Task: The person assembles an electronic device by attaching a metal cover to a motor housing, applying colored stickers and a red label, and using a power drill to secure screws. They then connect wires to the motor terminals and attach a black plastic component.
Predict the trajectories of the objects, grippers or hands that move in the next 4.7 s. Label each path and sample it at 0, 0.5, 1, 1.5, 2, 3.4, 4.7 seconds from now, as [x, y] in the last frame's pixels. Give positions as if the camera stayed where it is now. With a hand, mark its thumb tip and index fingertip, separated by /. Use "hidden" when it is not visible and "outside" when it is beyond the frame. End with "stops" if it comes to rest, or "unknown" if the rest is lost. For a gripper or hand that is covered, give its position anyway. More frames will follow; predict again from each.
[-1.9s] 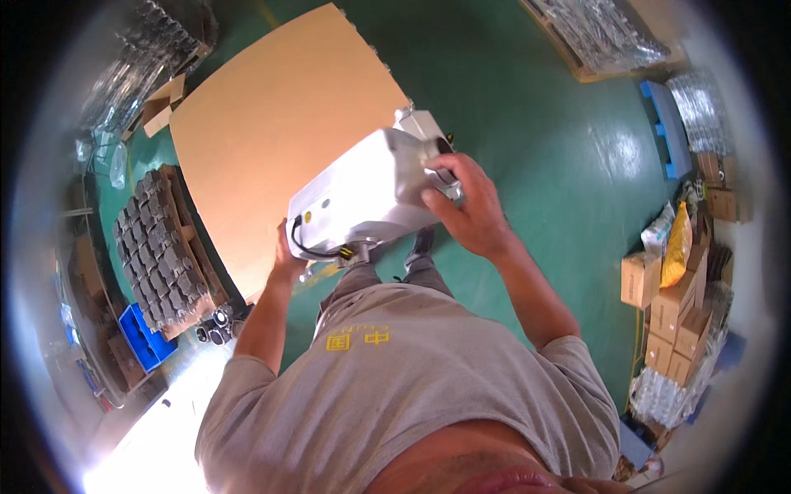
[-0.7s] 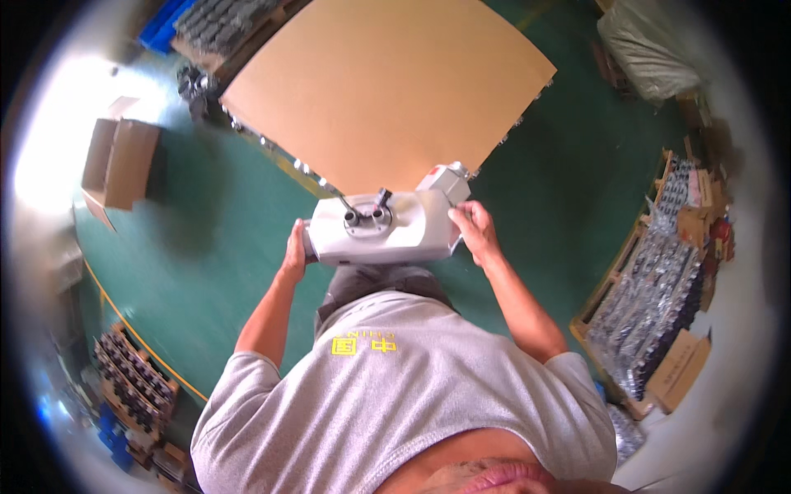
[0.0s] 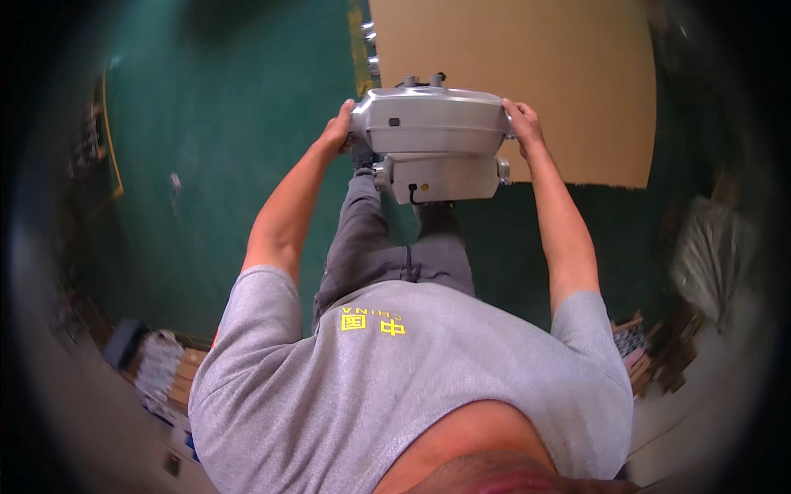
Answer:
silver heater housing with pipe ports: [433, 121] [437, 123] [441, 130] [440, 127] [440, 127] [458, 115] [458, 115]
left hand: [349, 100]/[357, 130] [369, 111]/[376, 141] [344, 121]/[357, 136] [369, 110]/[373, 116] [365, 116]/[375, 122] [259, 168]/[263, 177] unknown
right hand: [504, 100]/[505, 106] [505, 97]/[504, 107] [514, 102]/[511, 113] [516, 109]/[509, 112] [511, 114]/[501, 116] [462, 225]/[463, 222] [370, 161]/[375, 160]

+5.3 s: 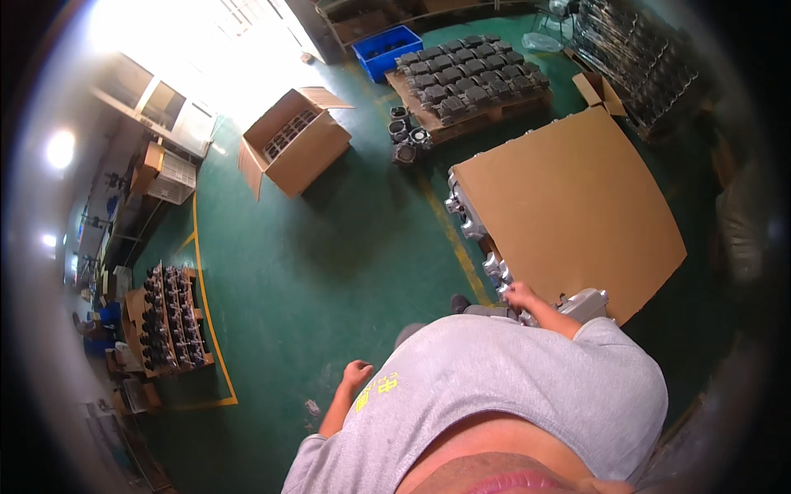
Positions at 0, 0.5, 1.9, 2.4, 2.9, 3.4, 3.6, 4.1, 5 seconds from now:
left hand: [371, 366]/[369, 366] [338, 259]/[340, 261] [376, 110]/[377, 113] [415, 100]/[413, 104] [479, 62]/[477, 66] [530, 45]/[528, 48] [535, 48]/[532, 51] [545, 42]/[544, 46] [507, 13]/[506, 16]
right hand: [503, 295]/[505, 297] [488, 247]/[491, 249] [469, 196]/[470, 201] [525, 145]/[522, 147] [566, 112]/[565, 114] [595, 101]/[594, 104] [606, 99]/[605, 101] [629, 78]/[628, 79] [580, 28]/[580, 29]

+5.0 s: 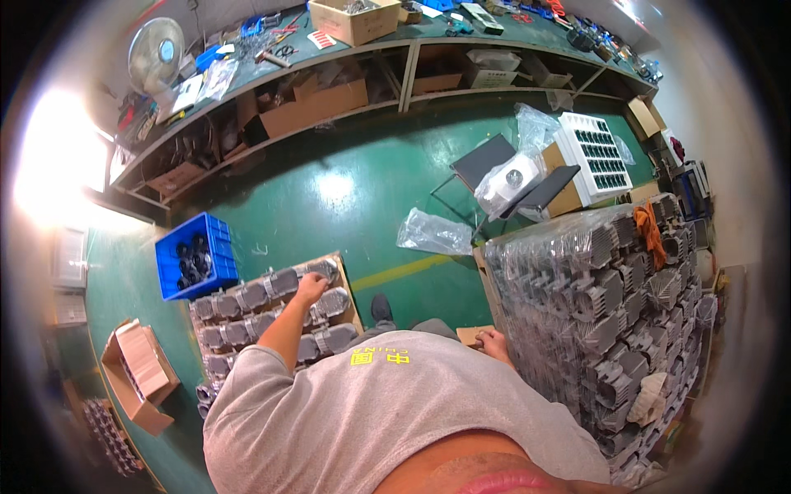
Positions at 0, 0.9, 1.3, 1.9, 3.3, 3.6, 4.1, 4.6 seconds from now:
silver heater housing with black oval panel: [509, 183] [509, 183] [509, 183] [511, 185] [530, 71] [524, 51] [533, 38] [524, 37]
clear bubble wrap bag: [510, 180] [510, 180] [510, 180] [508, 191] [519, 108] [519, 94] [527, 81] [509, 78]
left hand: [325, 281]/[325, 283] [322, 178]/[321, 181] [319, 114]/[319, 119] [381, 71]/[378, 74] [523, 53]/[523, 53] [511, 37]/[503, 38] [510, 29]/[507, 34] [492, 21]/[494, 27]
right hand: [480, 335]/[477, 336] [463, 154]/[462, 157] [466, 176]/[470, 179] [498, 190]/[502, 196] [521, 92]/[527, 93] [526, 68]/[532, 66] [545, 45]/[546, 40] [560, 45]/[554, 47]

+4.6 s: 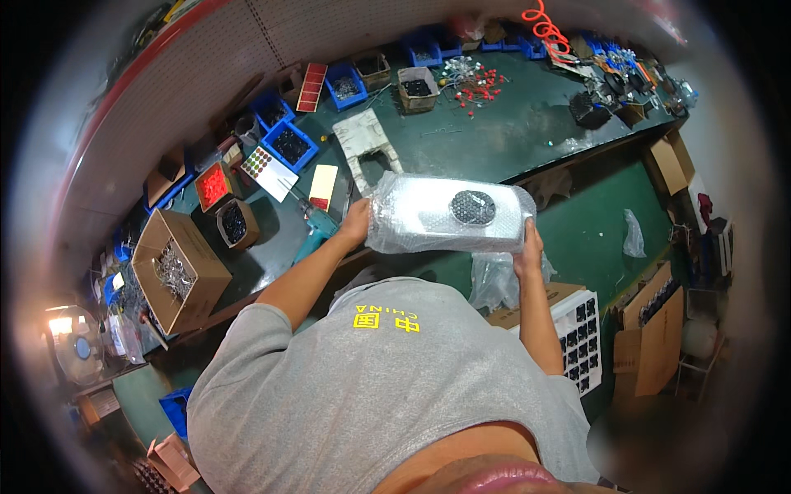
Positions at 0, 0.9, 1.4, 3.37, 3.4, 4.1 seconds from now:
silver heater housing with black oval panel: [449, 215] [372, 197] [375, 181] [368, 140] stops
clear bubble wrap bag: [451, 215] [536, 223] stops
left hand: [373, 200]/[382, 207] [303, 185]/[310, 206] [327, 128]/[325, 154] [305, 201]/[289, 187] [306, 195]/[288, 181] [281, 175]/[279, 178]
right hand: [531, 219]/[519, 214] [515, 236]/[514, 236] [451, 209]/[430, 215] [455, 251]/[450, 258] [456, 253]/[453, 258] [441, 240]/[441, 248]

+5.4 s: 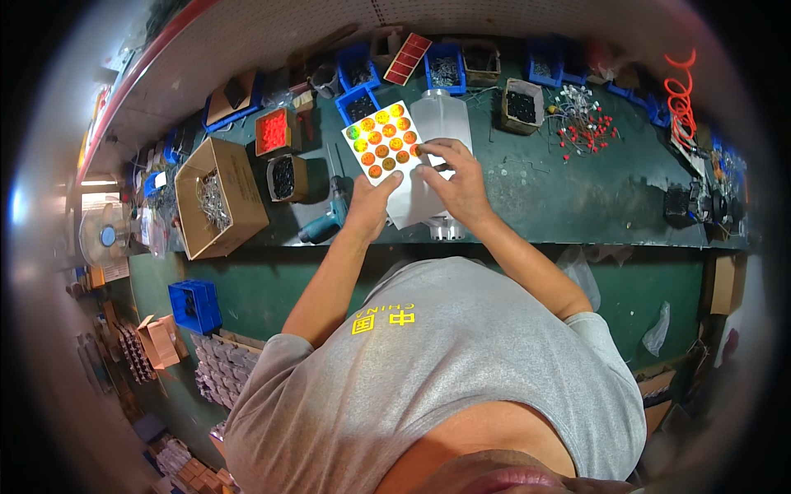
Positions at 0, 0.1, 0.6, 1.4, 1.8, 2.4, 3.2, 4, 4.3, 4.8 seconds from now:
sheet of round holographic stickers: [391, 158] [390, 159] [384, 165] [385, 165] [387, 174] [365, 193] [363, 212] stops
round holographic sticker: hidden hidden hidden [406, 156] [400, 153] [478, 165] [466, 172] [468, 173] [466, 178] hidden
small black part: [442, 167] [440, 168] hidden hidden hidden hidden [479, 171] [478, 173] [476, 173] [483, 172]
left hand: [399, 174]/[401, 161] [397, 173]/[401, 162] [386, 170]/[389, 161] [381, 174]/[386, 151] [382, 175]/[386, 160] [359, 196]/[362, 174] [357, 211]/[363, 192] [358, 208]/[365, 189] [357, 208]/[366, 189] [356, 204]/[358, 186]
right hand: [424, 170]/[424, 149] [417, 169]/[417, 149] [403, 160]/[403, 157] [395, 152]/[394, 153] [393, 153]/[392, 136] [471, 168]/[486, 156] [462, 173]/[477, 164] [459, 172]/[475, 168] [459, 176]/[474, 169] [470, 177]/[484, 167]

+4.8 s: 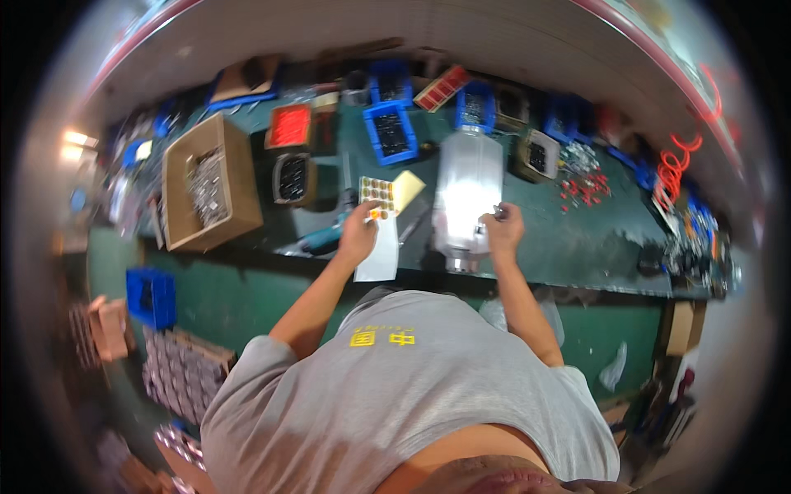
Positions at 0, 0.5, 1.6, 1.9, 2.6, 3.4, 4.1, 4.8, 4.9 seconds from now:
sheet of round holographic stickers: [378, 226] [360, 174] stops
small black part: [499, 211] [511, 265] [488, 311] [490, 327] hidden hidden hidden hidden hidden
left hand: [371, 223]/[376, 204] [348, 175]/[325, 147] [365, 228]/[365, 228] [372, 244]/[372, 243] [366, 282]/[364, 281] [355, 315]/[355, 311] [312, 343]/[314, 344] [307, 295]/[309, 293] [311, 293]/[312, 291]
right hand: [487, 214]/[500, 207] [500, 262]/[504, 257] [483, 307]/[482, 309] [483, 325]/[484, 328] [512, 315]/[512, 316] [504, 306]/[505, 311] [449, 304]/[451, 303] [468, 300]/[466, 301] [464, 300]/[464, 301]

